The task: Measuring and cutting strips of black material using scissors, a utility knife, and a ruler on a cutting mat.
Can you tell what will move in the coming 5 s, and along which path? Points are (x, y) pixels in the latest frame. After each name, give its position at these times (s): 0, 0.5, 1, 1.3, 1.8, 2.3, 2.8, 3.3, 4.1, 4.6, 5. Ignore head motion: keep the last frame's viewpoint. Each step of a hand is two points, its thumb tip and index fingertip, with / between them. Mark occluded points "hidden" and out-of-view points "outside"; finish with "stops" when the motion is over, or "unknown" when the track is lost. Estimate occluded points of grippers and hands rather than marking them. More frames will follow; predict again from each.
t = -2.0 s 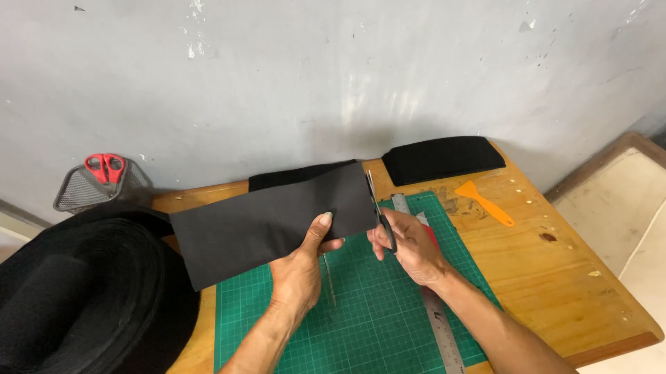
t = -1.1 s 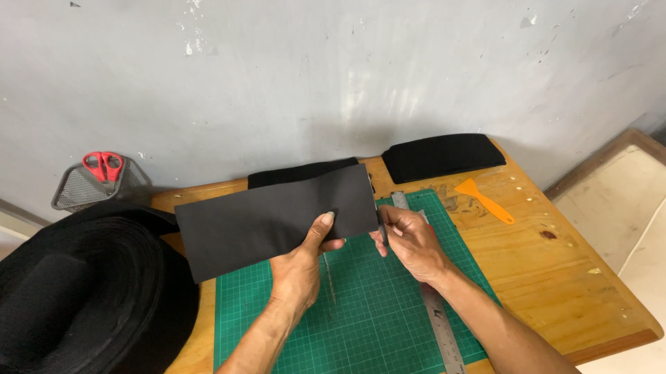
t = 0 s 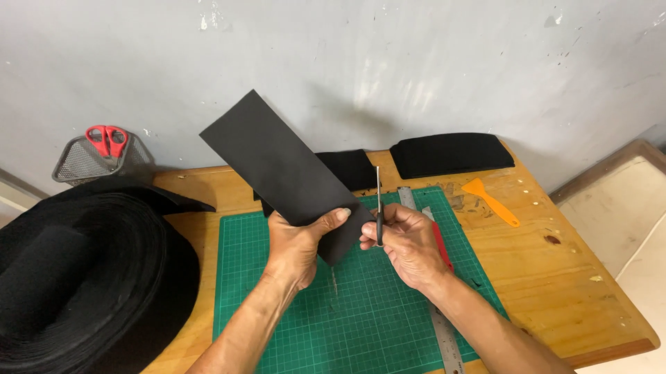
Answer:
black rectangular strip of material: (291, 175) (232, 141) (243, 144) (244, 144) (248, 147) (250, 148) (249, 148) (248, 148) (247, 149) (251, 150) (257, 153)
black-handled scissors: (379, 210) (365, 232) stops
left hand: (349, 212)/(327, 195) (305, 190)/(280, 174) (310, 194)/(287, 176) (311, 195)/(289, 177) (314, 196)/(292, 177) (316, 196)/(294, 178) (316, 196)/(294, 176) (315, 195)/(293, 176) (314, 193)/(292, 178) (319, 195)/(296, 177) (318, 197)/(298, 179)
right hand: (361, 228)/(370, 223) (362, 246)/(369, 259) (353, 255)/(369, 263) (350, 253)/(368, 262) (358, 251)/(369, 261) (358, 254)/(368, 263) (358, 255)/(368, 264) (359, 257)/(369, 265) (350, 253)/(368, 267) (351, 251)/(369, 265) (358, 253)/(369, 266)

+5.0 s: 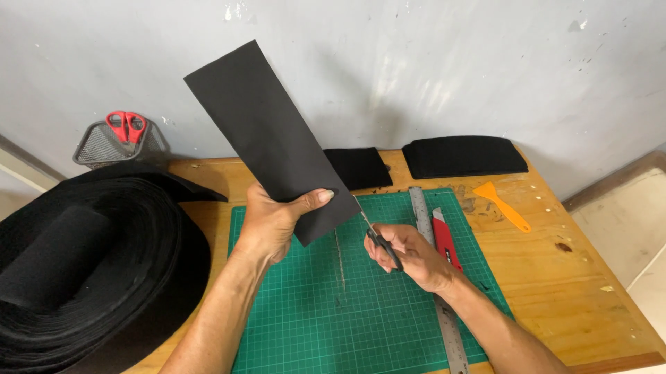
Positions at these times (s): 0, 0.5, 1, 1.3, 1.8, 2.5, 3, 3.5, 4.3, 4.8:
black rectangular strip of material: (275, 145) (281, 149) (285, 150) (293, 155) (304, 160) (306, 169) (312, 199) (291, 206) (291, 178) (304, 177)
black-handled scissors: (375, 233) (375, 230) (373, 229) (374, 228) (376, 228) (407, 203) (400, 201) (411, 193) (398, 208) (409, 201)
left hand: (333, 192)/(313, 174) (337, 195)/(318, 176) (337, 199)/(319, 179) (342, 201)/(324, 177) (346, 203)/(334, 184) (359, 202)/(348, 192) (382, 225)/(373, 209) (363, 210)/(351, 216) (392, 178)/(360, 161) (386, 182)/(367, 171)
right hand: (370, 250)/(380, 263) (371, 251)/(385, 262) (366, 250)/(382, 262) (364, 245)/(382, 262) (365, 245)/(380, 258) (381, 222)/(386, 210) (390, 224)/(402, 195) (394, 212)/(401, 204) (394, 222)/(390, 240) (386, 218)/(402, 208)

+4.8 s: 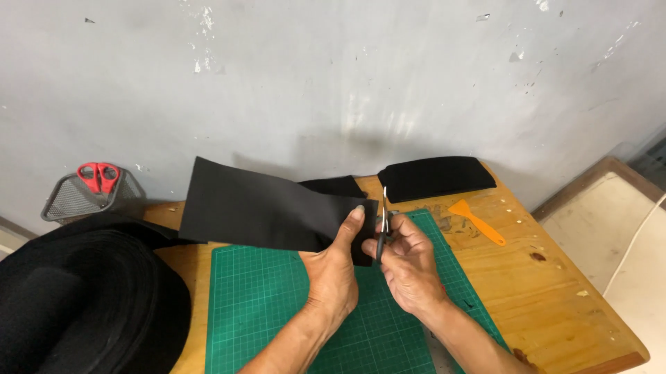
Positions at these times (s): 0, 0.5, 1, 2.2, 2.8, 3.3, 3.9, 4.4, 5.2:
black rectangular strip of material: (279, 213) (271, 206) (266, 204) (266, 200) (266, 197) (271, 195) (275, 184) (276, 177) (275, 175)
black-handled scissors: (384, 226) (381, 229) (375, 236) stops
left hand: (358, 211)/(340, 201) (353, 205)/(332, 200) (352, 203)/(333, 202) (356, 207)/(339, 212) (357, 207)/(338, 212) (362, 209)/(345, 214) (362, 211)/(348, 218) (360, 210)/(350, 218) (356, 212)/(344, 219)
right hand: (364, 244)/(378, 233) (370, 248)/(377, 262) (367, 253)/(356, 254) (368, 253)/(368, 265) (368, 254)/(368, 266) (371, 256)/(369, 263) (375, 254)/(374, 268) (371, 256)/(370, 272) (371, 258)/(364, 270)

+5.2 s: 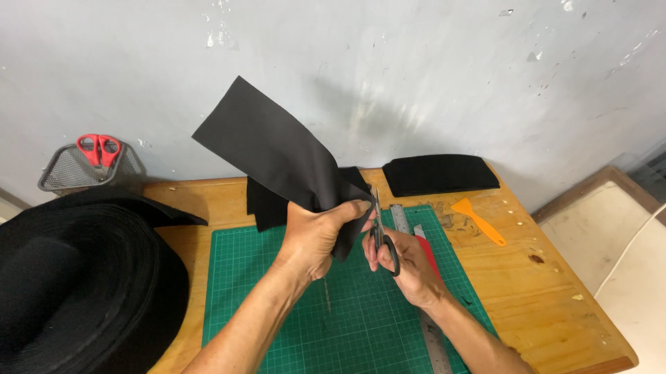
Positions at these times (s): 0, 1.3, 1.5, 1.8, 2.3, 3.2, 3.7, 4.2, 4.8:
black rectangular strip of material: (288, 159) (288, 156) (289, 153) (288, 151) (289, 149) (289, 150) (289, 145) (293, 146) (287, 142)
left hand: (368, 202)/(356, 209) (371, 200)/(354, 190) (369, 203)/(353, 190) (366, 203)/(352, 189) (364, 207)/(350, 187) (363, 206)/(348, 192) (363, 208)/(351, 193) (360, 213)/(347, 192) (354, 210)/(340, 192)
right hand: (381, 250)/(371, 262) (372, 247)/(377, 268) (371, 249)/(377, 269) (373, 251)/(379, 271) (374, 249)/(375, 270) (369, 247)/(375, 270) (371, 251)/(379, 273) (370, 254)/(382, 277) (381, 245)/(386, 269)

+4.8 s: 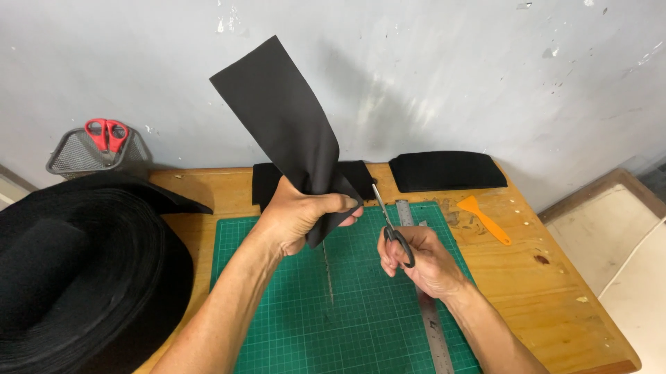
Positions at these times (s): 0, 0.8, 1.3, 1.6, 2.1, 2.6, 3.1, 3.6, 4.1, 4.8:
black rectangular strip of material: (297, 133) (322, 197) (320, 211) (311, 217) (308, 209) (309, 206) (317, 230) (353, 270) (360, 279) (363, 284)
black-handled scissors: (391, 229) (390, 225) (422, 202) (401, 205) (381, 222) (370, 230) (377, 224) (396, 221) (394, 229) (393, 228)
left hand: (362, 203)/(348, 185) (320, 156)/(309, 150) (309, 155)/(301, 153) (299, 156)/(289, 152) (295, 155)/(284, 149) (298, 153)/(287, 149) (324, 169)/(311, 157) (379, 198)/(373, 187) (394, 203)/(386, 187) (383, 200)/(378, 190)
right hand: (387, 240)/(392, 264) (380, 252)/(391, 222) (402, 217)/(401, 212) (391, 214)/(377, 229) (368, 243)/(375, 235) (364, 253)/(374, 236) (370, 248)/(375, 233) (383, 233)/(379, 246) (381, 240)/(377, 250) (378, 241)/(374, 248)

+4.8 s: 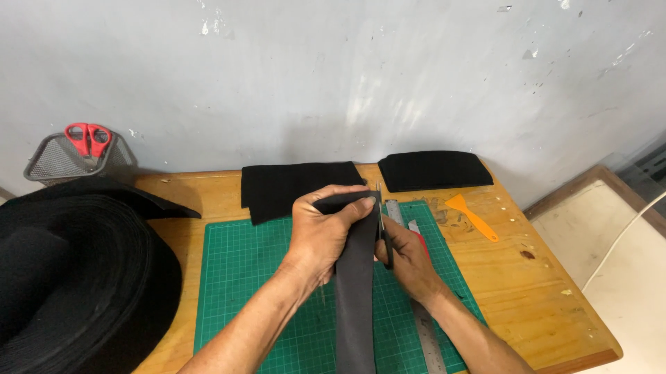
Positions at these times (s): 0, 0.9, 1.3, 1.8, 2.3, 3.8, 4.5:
black rectangular strip of material: (355, 285) (354, 286) (343, 286) (329, 286) (332, 288) (302, 288) (292, 291)
black-handled scissors: (383, 228) (384, 229) (382, 229) (378, 232) (378, 232) (372, 240) (369, 245)
left hand: (372, 200)/(367, 190) (377, 205)/(372, 192) (380, 213)/(376, 193) (368, 210)/(367, 189) (367, 208)/(368, 187) (349, 213)/(352, 196) (347, 218)/(350, 203)
right hand: (369, 241)/(364, 248) (365, 243)/(364, 253) (371, 244)/(370, 256) (366, 244)/(365, 263) (368, 244)/(365, 262) (364, 256)/(368, 275) (363, 262)/(374, 279)

